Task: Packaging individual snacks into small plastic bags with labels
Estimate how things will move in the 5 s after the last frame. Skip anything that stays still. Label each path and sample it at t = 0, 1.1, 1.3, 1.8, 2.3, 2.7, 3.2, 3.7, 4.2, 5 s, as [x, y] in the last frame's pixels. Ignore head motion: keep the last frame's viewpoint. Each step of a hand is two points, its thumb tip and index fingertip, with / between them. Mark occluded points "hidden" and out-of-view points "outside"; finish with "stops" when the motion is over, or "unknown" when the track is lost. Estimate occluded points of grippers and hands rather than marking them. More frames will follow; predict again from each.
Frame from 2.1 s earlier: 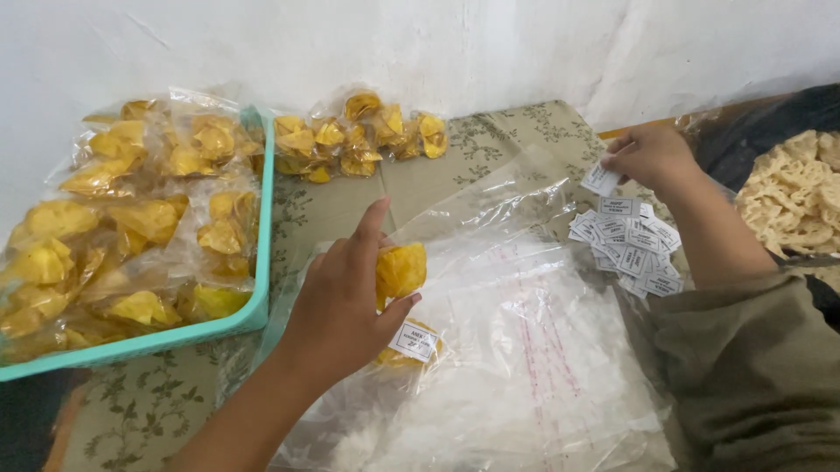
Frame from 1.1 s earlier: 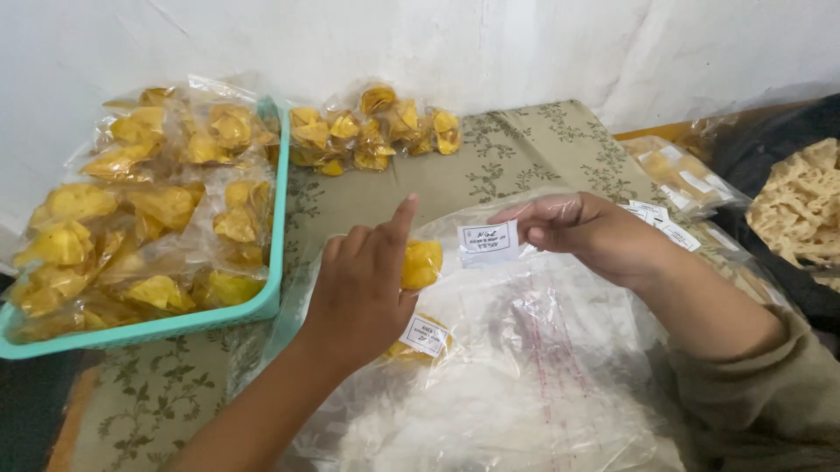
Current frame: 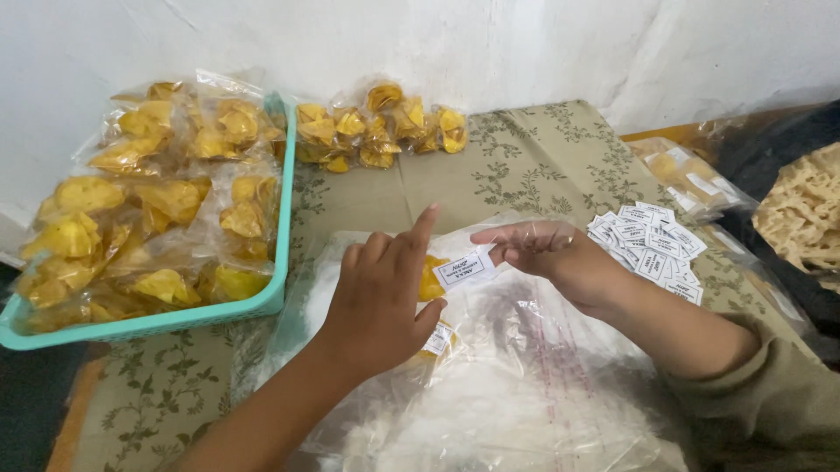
small bag of yellow chips: [433, 275] [427, 276] [447, 294] [469, 319] [450, 321] [464, 325] [633, 161] [625, 219] [636, 192] [576, 224]
white printed label: [463, 270] [431, 255] [449, 286] [471, 305] [462, 299] [481, 299] [653, 134] [628, 199] [651, 159] [601, 200]
large clear plastic bag: [522, 334] [522, 334] [522, 334] [522, 334] [522, 334] [522, 334] [519, 326] [520, 288] stops
small labeled bag of yellow chips: [433, 341] [433, 341] hidden hidden hidden hidden hidden [426, 320] [425, 318] [418, 319]
left hand: [441, 304]/[433, 212] [462, 302]/[426, 247] [483, 332]/[449, 266] [451, 279]/[444, 288] [451, 279]/[464, 262] [466, 295]/[477, 243] [458, 319]/[455, 313] [432, 270]/[438, 274] [430, 267]/[432, 266] [426, 261]/[426, 261]
right hand: [505, 255]/[482, 239] [539, 226]/[551, 173] [508, 257]/[498, 246] [525, 241]/[525, 248] [500, 317]/[512, 255] [505, 289]/[482, 265] [676, 119]/[672, 110] [641, 172]/[637, 176] [666, 130]/[661, 140] [627, 195]/[622, 192]

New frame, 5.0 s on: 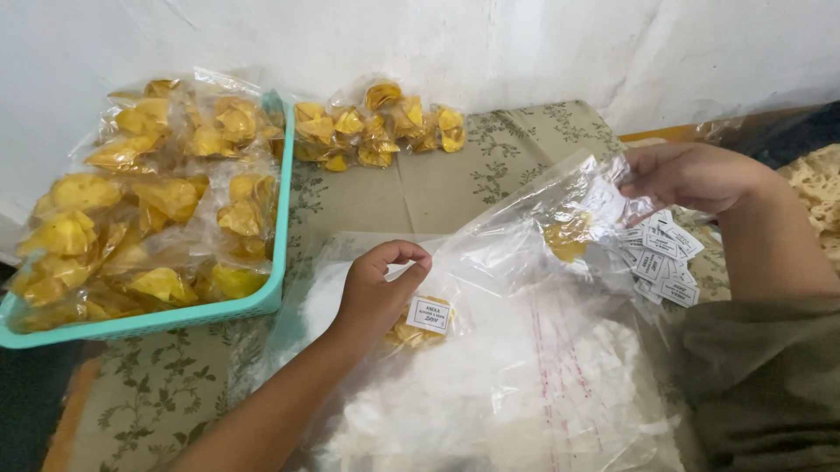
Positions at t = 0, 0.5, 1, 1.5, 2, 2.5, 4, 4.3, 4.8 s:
small bag of yellow chips: [577, 226] [546, 264] [470, 393] [407, 359] [401, 358] [393, 357] stops
white printed label: [602, 202] [564, 236] [490, 365] [443, 341] [433, 343] [423, 345] stops
small bag of yellow chips: [312, 123] [312, 123] [312, 123] [312, 123] [312, 123] [312, 123] [470, 288] [462, 318] [468, 328]
large clear plastic bag: [518, 288] [521, 303] [521, 343] [517, 356] [516, 354] [518, 326] [508, 347] stops
small labeled bag of yellow chips: [419, 320] [429, 320] [436, 326] [425, 300] [430, 309] [389, 288] stops
left hand: [427, 262]/[427, 262] [435, 276]/[438, 271] [443, 292]/[452, 279] [449, 296]/[453, 279] [470, 326]/[458, 278] [415, 191]/[398, 163] [378, 265]/[400, 271] [439, 290]/[484, 306] [492, 379]/[455, 258]
right hand: [628, 197]/[623, 193] [584, 233]/[557, 244] [524, 332]/[492, 328] [479, 350]/[467, 338] [489, 368]/[462, 348] [594, 299]/[562, 318] [532, 272]/[500, 273] [508, 285]/[479, 272] [497, 297]/[482, 300]

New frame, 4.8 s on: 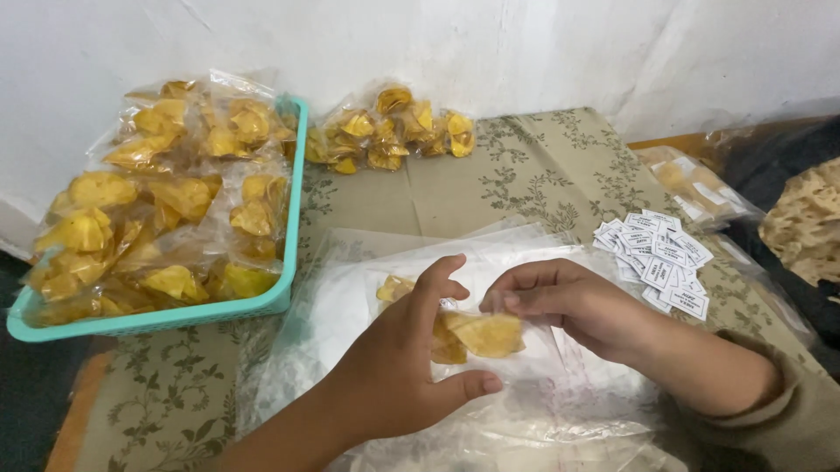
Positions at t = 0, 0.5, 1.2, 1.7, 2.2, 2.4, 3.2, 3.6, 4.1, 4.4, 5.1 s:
small bag of yellow chips: [475, 334] [480, 310] [454, 315] [445, 298] [438, 292] [429, 288] [416, 290] [417, 289] [418, 290] stops
white printed label: hidden hidden hidden hidden [635, 189] [643, 127] [501, 247] [477, 249] [470, 258] stops
left hand: [499, 386]/[463, 264] [462, 323]/[474, 300] [442, 283]/[466, 320] [434, 310]/[437, 285] [424, 292]/[432, 271] [416, 285]/[424, 265] [410, 279]/[408, 270] [410, 277]/[410, 266] [414, 278]/[415, 265] [416, 279]/[415, 269] [415, 277]/[418, 273]
right hand: [504, 304]/[489, 307] [591, 225]/[577, 230] [620, 180]/[619, 171] [641, 211]/[647, 214] [625, 174]/[635, 178] [638, 119]/[640, 117] [555, 259]/[514, 240] [521, 251]/[487, 229] [493, 254]/[478, 250] [494, 251]/[489, 254] [494, 248]/[488, 241]

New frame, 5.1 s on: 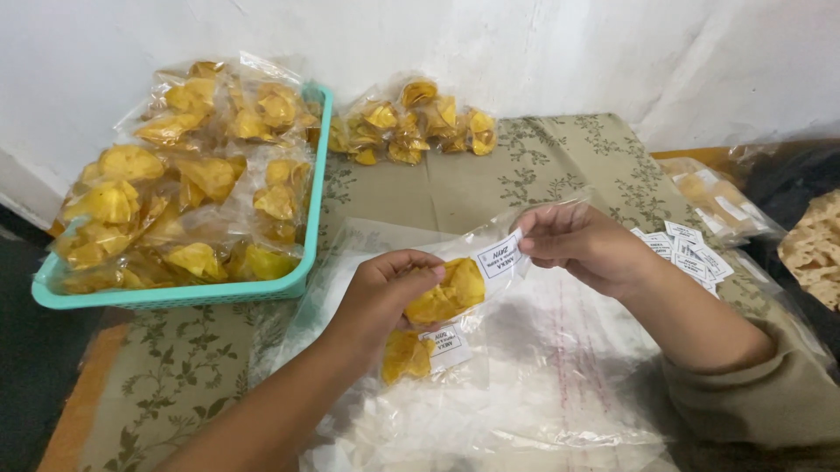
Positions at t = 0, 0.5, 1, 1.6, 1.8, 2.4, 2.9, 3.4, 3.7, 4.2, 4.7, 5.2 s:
small bag of yellow chips: [450, 288] [451, 290] [447, 299] [464, 327] [467, 326] [471, 313] [477, 321] [646, 174] [686, 217] [672, 204] [684, 225] [612, 233]
white printed label: [499, 257] [492, 256] [479, 282] [484, 297] [485, 297] [483, 295] [493, 304] [678, 158] [707, 194] [686, 186] [710, 195] [632, 209]
large clear plastic bag: [528, 347] [528, 347] [528, 347] [528, 347] [528, 347] [528, 347] [528, 347] [535, 351] [536, 352] [538, 317] [543, 324] [540, 318]
small labeled bag of yellow chips: [430, 282] [430, 282] [430, 282] [430, 282] [430, 282] [430, 282] [430, 282] [430, 282] [430, 282] [444, 290] stops
left hand: [444, 271]/[445, 268] [448, 268]/[447, 266] [449, 279]/[452, 276] [463, 295]/[457, 288] [461, 296]/[478, 258] [453, 281]/[474, 268] [466, 291]/[495, 279] [483, 342]/[482, 323] [471, 329]/[470, 336] [454, 287]/[460, 288] [457, 291]/[463, 288] [460, 294]/[462, 290]
right hand: [523, 248]/[516, 240] [517, 242]/[504, 230] [513, 241]/[501, 246] [588, 192]/[599, 187] [605, 194]/[611, 170] [557, 209]/[547, 209] [499, 301]/[503, 270] [719, 126]/[725, 143] [744, 161]/[745, 168] [722, 162]/[720, 175] [740, 174]/[725, 193] [655, 190]/[633, 190]

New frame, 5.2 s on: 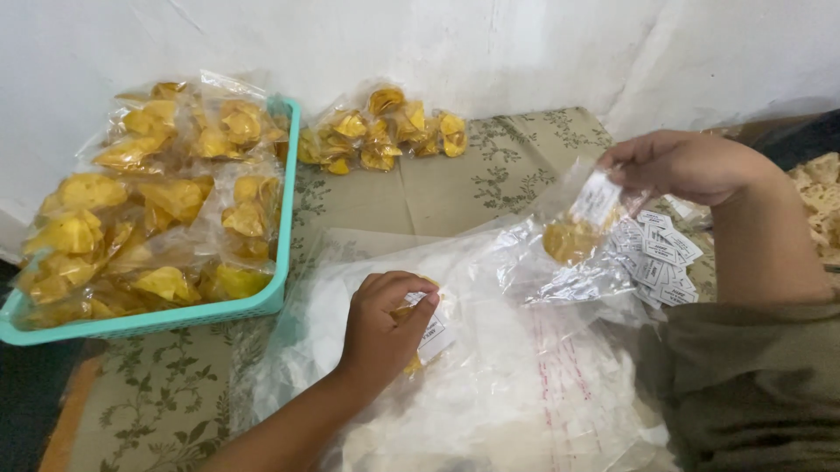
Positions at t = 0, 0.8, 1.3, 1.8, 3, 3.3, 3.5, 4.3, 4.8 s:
small bag of yellow chips: [579, 226] [545, 243] [481, 340] [461, 348] [394, 399] [387, 394] [404, 398] [420, 384] [374, 391]
white printed label: [596, 201] [567, 220] [505, 316] [487, 324] [422, 400] [417, 397] [431, 408] [454, 384] [404, 389]
large clear plastic bag: [509, 315] [504, 311] [493, 327] [489, 325] [469, 368] [466, 368] [478, 369] [486, 358] [464, 358]
small labeled bag of yellow chips: [415, 300] [412, 299] [387, 286] [387, 286] [373, 274] [394, 296] [402, 291] [398, 279] [402, 282]
left hand: [432, 297]/[435, 294] [432, 302]/[435, 296] [435, 297]/[445, 285] [398, 295]/[429, 252] [417, 291]/[439, 266] [398, 276]/[422, 251] [391, 283]/[405, 250] [412, 292]/[405, 272] [414, 299]/[406, 267]
right hand: [617, 181]/[596, 182] [586, 206]/[563, 209] [513, 291]/[488, 288] [496, 321]/[474, 319] [443, 379]/[410, 317] [425, 383]/[400, 360] [458, 384]/[401, 341] [456, 393]/[434, 372] [438, 400]/[423, 371]

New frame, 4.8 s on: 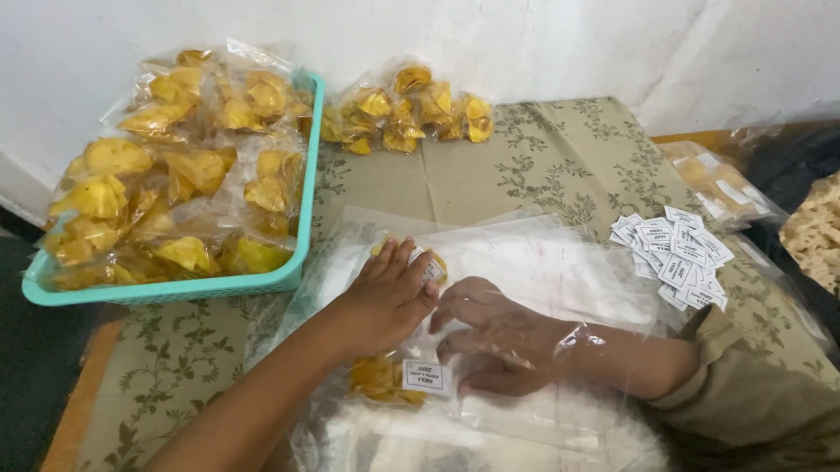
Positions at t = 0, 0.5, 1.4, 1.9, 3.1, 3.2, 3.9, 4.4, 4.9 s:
small bag of yellow chips: [394, 378] [375, 373] [409, 387] stops
white printed label: [424, 378] [394, 369] [423, 378] stops
small bag of yellow chips: [412, 80] [412, 80] [412, 80] [413, 67] [490, 314] [488, 312] [490, 295] [495, 308] [475, 312]
large clear plastic bag: [492, 351] [497, 353] [529, 333] stops
small labeled bag of yellow chips: [423, 269] [424, 271] [393, 270] stops
left hand: [435, 286]/[426, 253] [439, 290]/[427, 254] [408, 113]/[420, 109] [400, 109]/[402, 91] [496, 324]/[487, 319] [489, 323]/[477, 319] [478, 324]/[478, 291] [482, 336]/[482, 298] [471, 333]/[470, 287]
right hand: [457, 391]/[443, 360] [453, 367]/[432, 356] [701, 209]/[658, 209] [634, 241]/[592, 227] [647, 169]/[637, 166] [653, 161]/[644, 171] [776, 152]/[647, 212] [745, 131]/[622, 191] [639, 203]/[641, 188]

